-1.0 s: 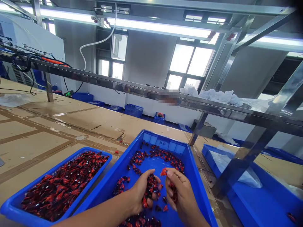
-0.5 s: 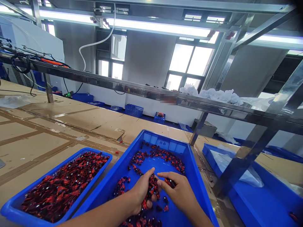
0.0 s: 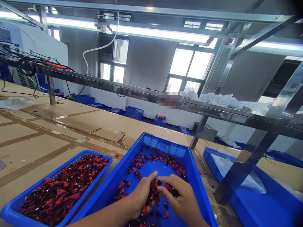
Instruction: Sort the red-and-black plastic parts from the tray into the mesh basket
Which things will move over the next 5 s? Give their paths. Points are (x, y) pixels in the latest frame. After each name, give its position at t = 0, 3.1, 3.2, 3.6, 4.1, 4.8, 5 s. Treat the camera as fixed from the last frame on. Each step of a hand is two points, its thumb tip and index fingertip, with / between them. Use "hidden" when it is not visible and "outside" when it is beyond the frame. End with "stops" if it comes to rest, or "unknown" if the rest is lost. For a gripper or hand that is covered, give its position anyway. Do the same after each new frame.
handful of red-and-black plastic parts: (153, 192) (146, 185) (147, 186) (153, 187) (152, 187) (150, 184) (149, 181)
left hand: (156, 167)/(159, 189) (152, 166)/(154, 181) unknown
right hand: (160, 187)/(158, 180) (151, 185)/(150, 177) (149, 193)/(146, 178) (158, 177)/(157, 186) (166, 167)/(163, 177) (151, 182)/(153, 188) (153, 177)/(155, 184)

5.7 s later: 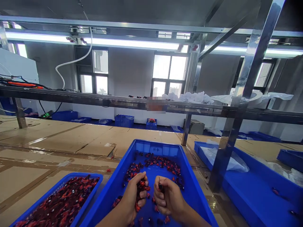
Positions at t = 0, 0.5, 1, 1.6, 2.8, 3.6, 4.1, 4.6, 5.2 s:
handful of red-and-black plastic parts: (142, 189) (143, 191) (145, 191) (146, 194) (149, 193) (149, 193) (148, 192) (147, 192) (144, 190)
left hand: (146, 171)/(146, 178) (149, 176)/(149, 185) (150, 172)/(150, 182) (148, 176)/(151, 185) (152, 174)/(156, 181) (152, 175)/(156, 181) unknown
right hand: (160, 180)/(159, 187) (149, 194)/(152, 194) (160, 177)/(165, 190) (152, 186)/(153, 188) (162, 172)/(158, 180) (161, 173)/(159, 180) (150, 187)/(149, 181) (159, 176)/(158, 180) (153, 181)/(150, 182)

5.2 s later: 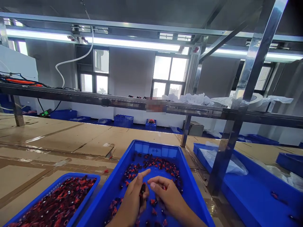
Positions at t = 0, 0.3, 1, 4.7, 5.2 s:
handful of red-and-black plastic parts: (142, 192) (146, 198) hidden (130, 193) (132, 196)
left hand: (142, 174)/(149, 171) (146, 176)/(155, 179) unknown
right hand: (151, 183)/(148, 183) (150, 180)/(148, 188) (146, 194)/(142, 185) (130, 209)/(122, 199) (135, 201)/(129, 196)

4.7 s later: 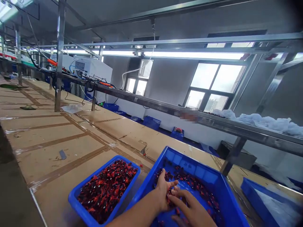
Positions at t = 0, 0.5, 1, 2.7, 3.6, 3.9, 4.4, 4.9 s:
handful of red-and-black plastic parts: (170, 197) (173, 201) (175, 202) (173, 193) (184, 195) (180, 193) (182, 194) (188, 204)
left hand: (168, 170)/(179, 182) (176, 184)/(181, 193) unknown
right hand: (174, 213)/(169, 199) (178, 208)/(173, 200) (178, 209)/(173, 202) (192, 197)/(194, 190) (184, 202)/(185, 199) (188, 200)/(183, 194) (193, 200)/(188, 191) (196, 206)/(187, 199)

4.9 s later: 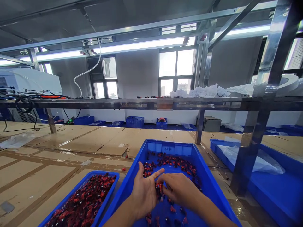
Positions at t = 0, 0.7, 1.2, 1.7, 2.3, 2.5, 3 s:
handful of red-and-black plastic parts: (159, 189) (160, 192) (166, 185) (177, 184) (171, 182) (169, 186) (177, 177)
left hand: (142, 163)/(165, 169) (144, 163)/(167, 172) (163, 179)/(163, 168) (160, 176)/(154, 161) (164, 182)/(156, 164) (165, 181)/(154, 160) (158, 178)/(158, 164)
right hand: (166, 187)/(158, 185) (167, 190)/(163, 195) (168, 185)/(161, 182) (170, 183)/(171, 176) (170, 168)/(166, 175) (166, 168)/(161, 178) (176, 166)/(173, 171)

